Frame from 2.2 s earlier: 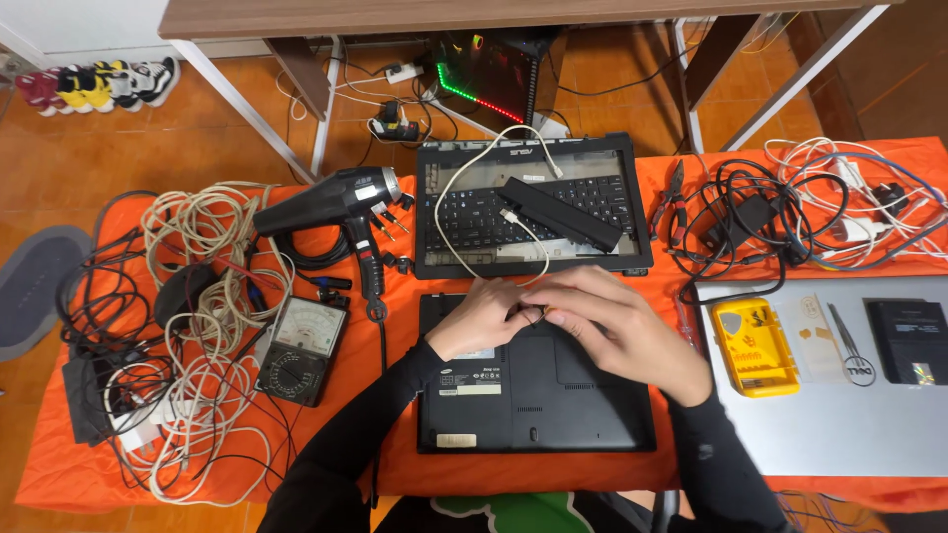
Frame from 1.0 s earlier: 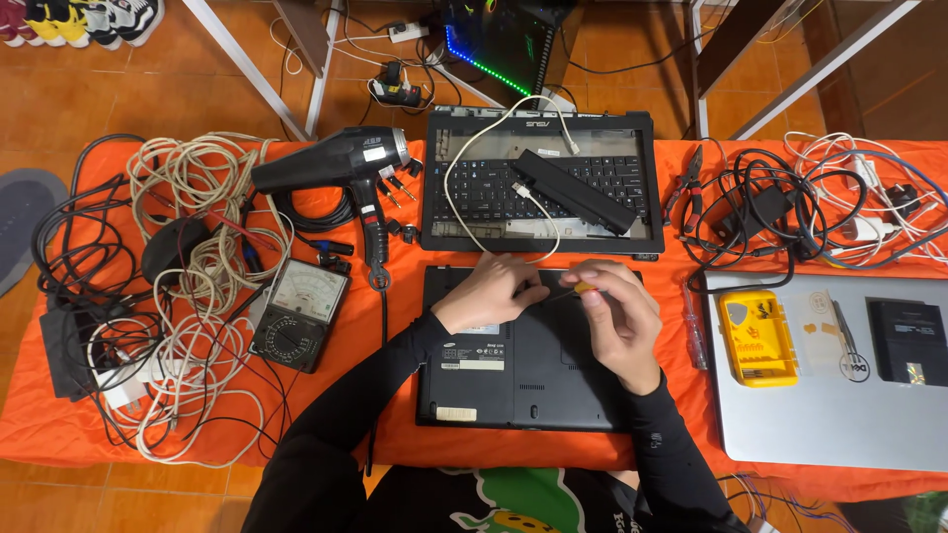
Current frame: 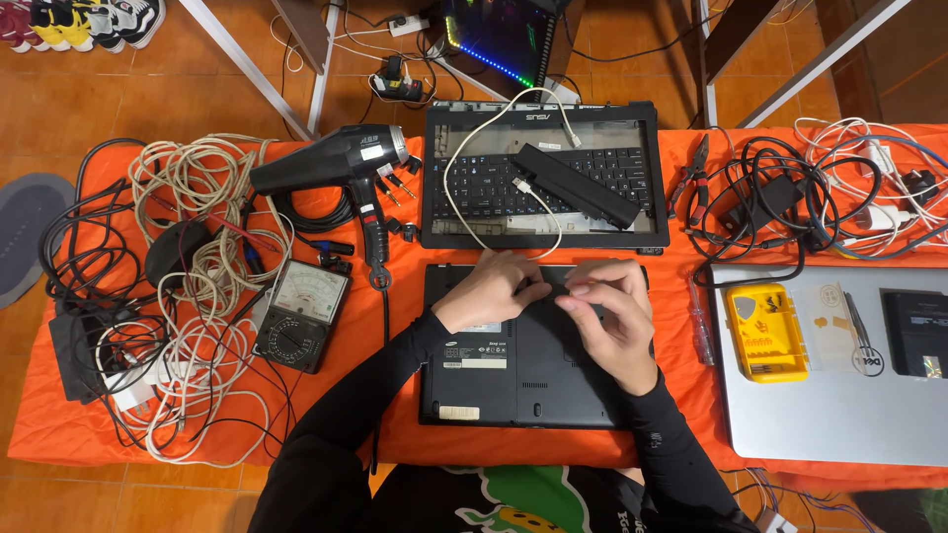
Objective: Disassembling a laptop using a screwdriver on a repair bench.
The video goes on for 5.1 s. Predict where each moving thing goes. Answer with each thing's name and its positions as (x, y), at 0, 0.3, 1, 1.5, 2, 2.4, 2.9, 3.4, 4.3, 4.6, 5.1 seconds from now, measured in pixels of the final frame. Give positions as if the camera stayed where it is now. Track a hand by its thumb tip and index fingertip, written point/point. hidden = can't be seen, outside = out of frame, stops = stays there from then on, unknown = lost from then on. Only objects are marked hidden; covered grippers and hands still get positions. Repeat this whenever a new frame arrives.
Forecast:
right hand: (561, 299)/(577, 287) (574, 295)/(576, 278) (575, 298)/(579, 281) (574, 298)/(582, 273) (567, 299)/(582, 281) (560, 302)/(581, 275) (560, 299)/(577, 279) (567, 301)/(578, 280) (556, 314)/(574, 283) (578, 300)/(582, 278) (585, 293)/(588, 267)

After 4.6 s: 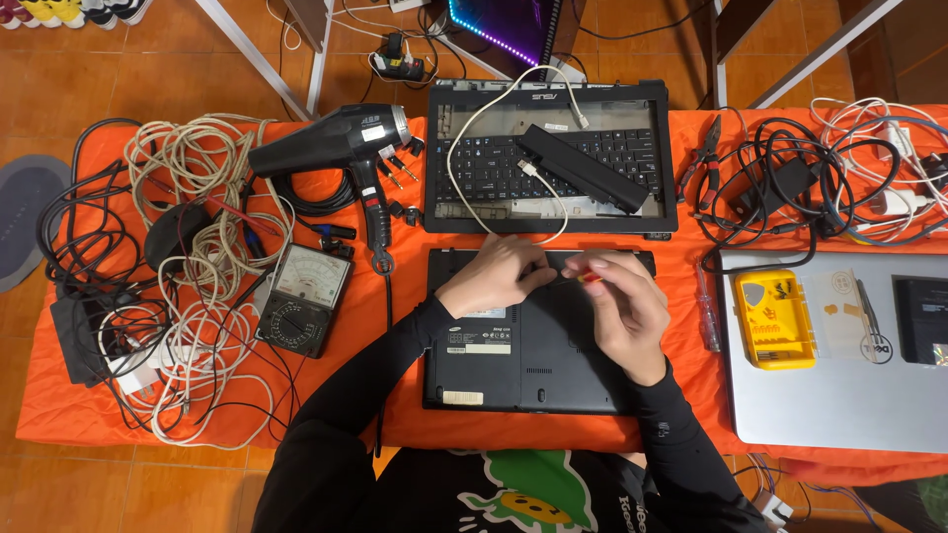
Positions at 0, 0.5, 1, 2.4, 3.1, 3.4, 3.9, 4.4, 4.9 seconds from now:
right hand: (586, 282)/(591, 260) (594, 275)/(598, 248) (595, 267)/(613, 235) (599, 274)/(605, 250) (576, 279)/(587, 262) (571, 278)/(584, 261) (566, 280)/(576, 259) (573, 279)/(576, 260) (575, 280)/(581, 257)

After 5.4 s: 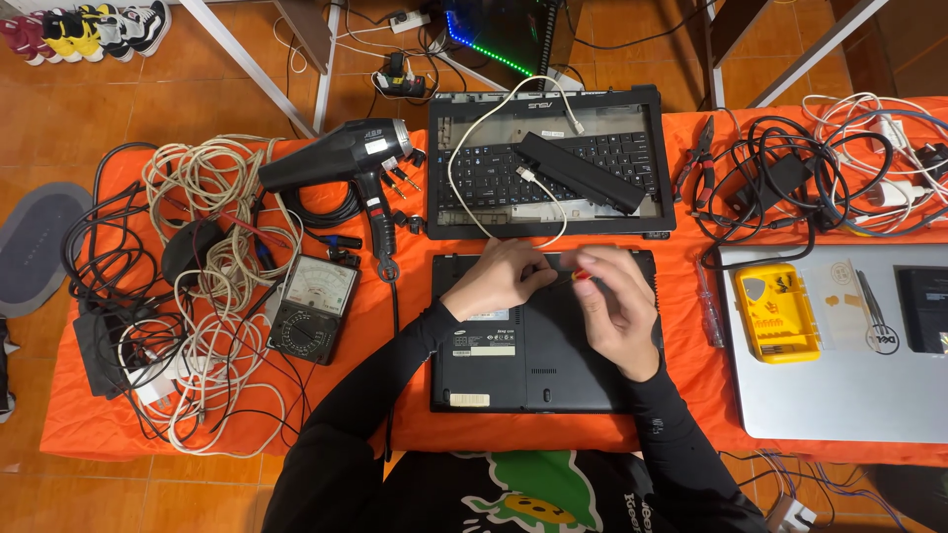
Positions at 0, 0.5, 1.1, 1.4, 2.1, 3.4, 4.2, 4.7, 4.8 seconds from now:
right hand: (574, 281)/(579, 257) (572, 281)/(576, 256) (564, 284)/(575, 265) (580, 281)/(577, 258) (579, 277)/(581, 261) (563, 288)/(571, 271) stops

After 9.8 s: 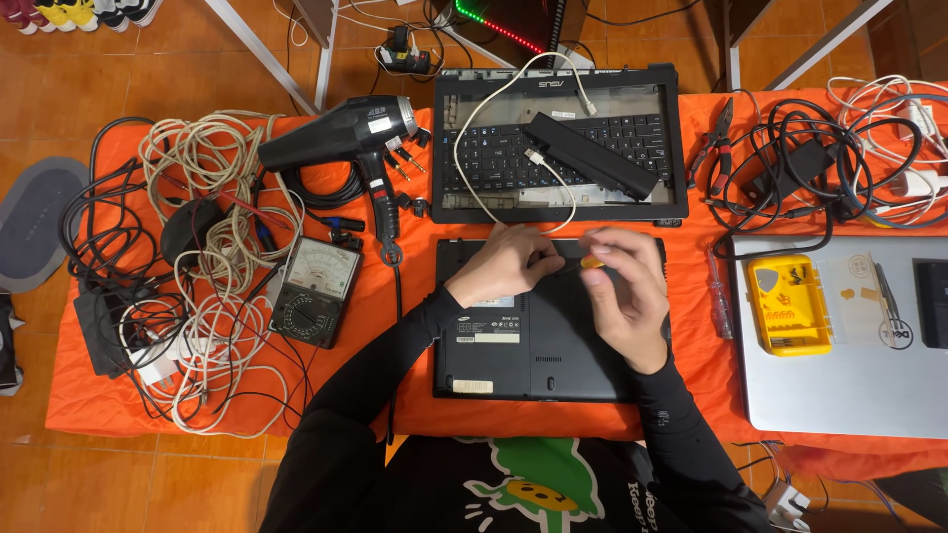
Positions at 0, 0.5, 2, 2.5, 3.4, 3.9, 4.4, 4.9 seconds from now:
right hand: (585, 269)/(593, 248) (574, 275)/(593, 253) (570, 278)/(587, 254) (576, 274)/(588, 253) (577, 276)/(593, 251) (571, 281)/(591, 264) (574, 277)/(592, 264) (568, 285)/(585, 269)

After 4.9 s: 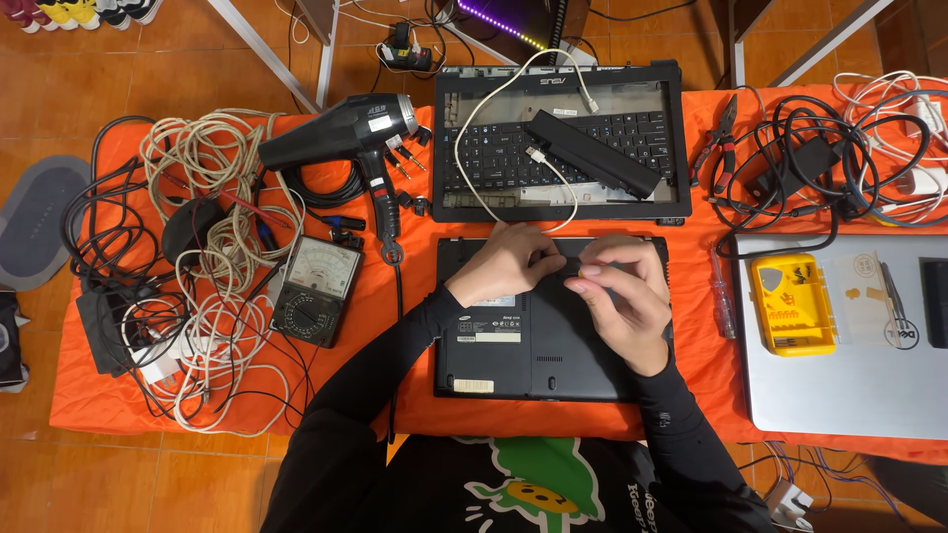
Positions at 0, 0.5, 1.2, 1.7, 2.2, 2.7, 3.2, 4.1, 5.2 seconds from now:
right hand: (569, 283)/(586, 267) (579, 275)/(590, 260) (586, 280)/(593, 254) (584, 276)/(592, 257) (585, 275)/(591, 253) (582, 275)/(589, 251) (574, 276)/(590, 257) (573, 277)/(592, 257) (589, 268)/(600, 244)

